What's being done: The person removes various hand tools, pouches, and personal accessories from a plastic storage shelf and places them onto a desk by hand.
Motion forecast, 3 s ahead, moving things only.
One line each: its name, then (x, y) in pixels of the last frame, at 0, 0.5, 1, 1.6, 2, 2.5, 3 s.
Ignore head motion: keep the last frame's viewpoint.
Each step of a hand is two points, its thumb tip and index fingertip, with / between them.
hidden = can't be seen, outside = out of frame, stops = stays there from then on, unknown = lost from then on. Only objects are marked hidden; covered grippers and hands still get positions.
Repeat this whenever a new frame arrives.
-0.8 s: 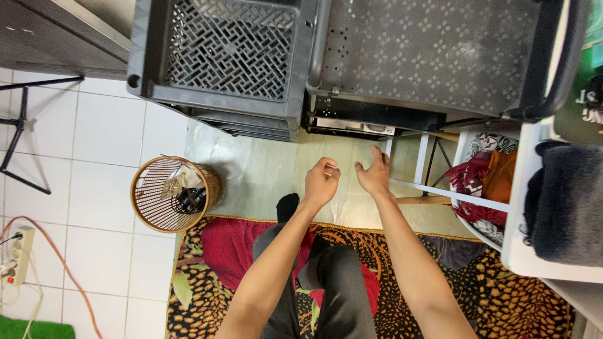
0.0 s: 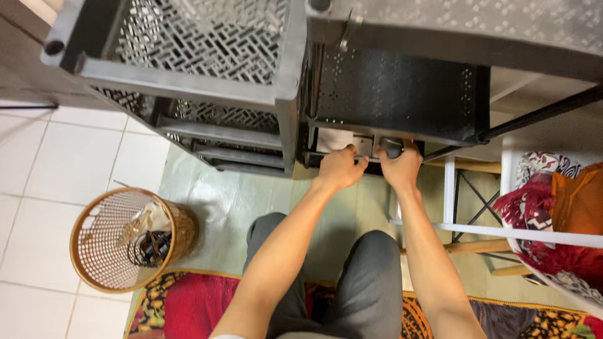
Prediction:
small grey oval case: (392, 147) (347, 147) (330, 154) (324, 160) (336, 158) (360, 164) (350, 154)
small black and silver tool: hidden hidden hidden hidden (365, 153) (379, 175) hidden
left hand: (367, 157)/(353, 151) (349, 151)/(338, 141) (335, 162)/(320, 149) (327, 159)/(314, 152) (333, 170)/(325, 152) (356, 175)/(351, 157) (348, 175)/(346, 155)
right hand: (378, 148)/(399, 130) (357, 162)/(360, 137) (330, 134)/(352, 121) (317, 142)/(358, 120) (351, 158)/(355, 137) (358, 172)/(372, 156) (362, 164)/(364, 156)

